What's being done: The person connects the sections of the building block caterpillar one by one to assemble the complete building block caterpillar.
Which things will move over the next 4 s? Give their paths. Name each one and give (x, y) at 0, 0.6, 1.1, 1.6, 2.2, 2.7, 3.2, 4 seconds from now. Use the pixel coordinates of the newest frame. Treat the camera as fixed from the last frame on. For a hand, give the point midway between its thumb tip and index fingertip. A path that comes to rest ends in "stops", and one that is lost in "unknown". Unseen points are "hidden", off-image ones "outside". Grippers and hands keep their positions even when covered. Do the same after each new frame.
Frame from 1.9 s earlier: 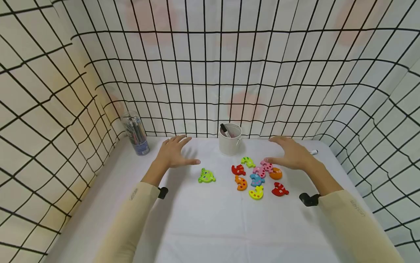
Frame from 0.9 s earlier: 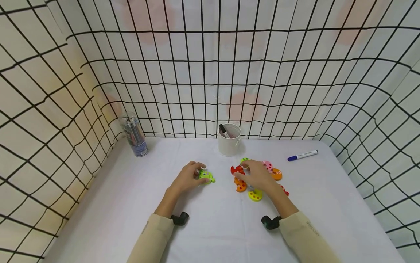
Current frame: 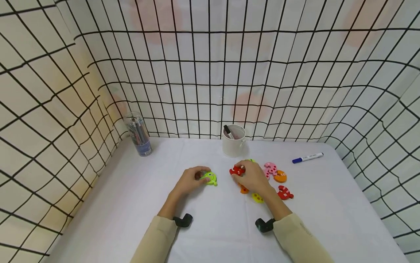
red patterned caterpillar block: (237, 170) (225, 181) (221, 183) (219, 185) (219, 185) (216, 185) stops
right hand: (236, 171) (224, 182) (219, 184) (218, 185) (218, 186) (233, 182) (243, 186) (243, 188)

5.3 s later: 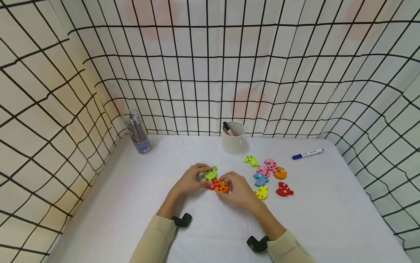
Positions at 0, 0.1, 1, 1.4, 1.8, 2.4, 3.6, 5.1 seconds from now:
lime green caterpillar body block: (251, 161) (251, 161) (251, 161) (251, 161) (251, 161) (251, 161) (238, 172) (225, 181)
right hand: (221, 186) (221, 187) (221, 187) (234, 179) (248, 167) (253, 162) (241, 174) (227, 182)

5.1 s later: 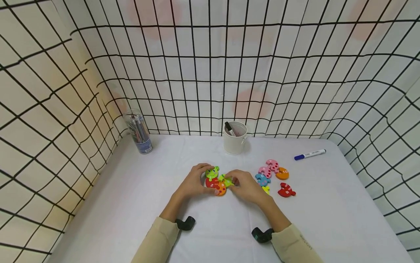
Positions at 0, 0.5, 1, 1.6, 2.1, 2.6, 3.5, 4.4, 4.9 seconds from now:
lime green caterpillar body block: (226, 181) (227, 181) (226, 181) (241, 169) stops
pink dotted caterpillar block: (265, 172) (265, 172) (265, 172) (265, 171) (265, 171) (264, 171) (246, 171) (227, 182) (226, 181)
right hand: (229, 183) (228, 183) (229, 183) (246, 169) (266, 169) (266, 171) (246, 172) (227, 183) (228, 182)

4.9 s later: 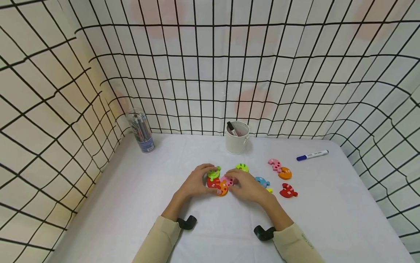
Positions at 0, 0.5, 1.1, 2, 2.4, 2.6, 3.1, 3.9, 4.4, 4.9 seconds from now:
lime green caterpillar body block: (242, 168) (243, 170) (243, 170) (241, 172) (235, 173) (233, 173) stops
right hand: (229, 182) (241, 173) (245, 171) (243, 173) (237, 174) (234, 174) (234, 174) (247, 174) (259, 181) (262, 182)

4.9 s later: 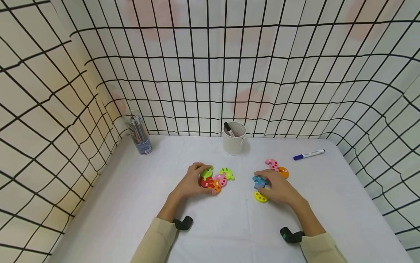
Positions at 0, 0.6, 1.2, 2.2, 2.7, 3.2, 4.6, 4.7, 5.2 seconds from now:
blue caterpillar block: (259, 181) (261, 180) (249, 175) (236, 177) (235, 179) stops
yellow dotted caterpillar block: (261, 197) (261, 197) (261, 197) (261, 197) (261, 197) (261, 197) (259, 192) (258, 190) (248, 182)
right hand: (259, 182) (258, 180) (247, 175) (234, 177) (235, 178) (246, 178) (259, 191) (257, 189) (248, 182)

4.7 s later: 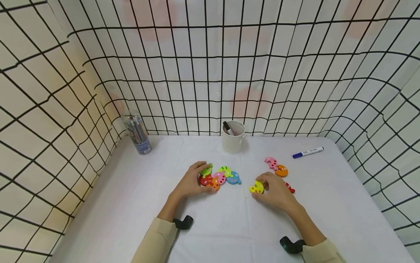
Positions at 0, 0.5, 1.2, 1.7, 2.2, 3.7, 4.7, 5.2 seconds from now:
yellow dotted caterpillar block: (257, 188) (248, 181) (239, 181) stops
red caterpillar block with white marks: (290, 188) (290, 188) (290, 188) (290, 188) (290, 188) (282, 185) (259, 175) (249, 173)
right hand: (256, 187) (248, 180) (240, 181) (239, 182) (245, 179) (280, 185) (259, 177) (249, 175)

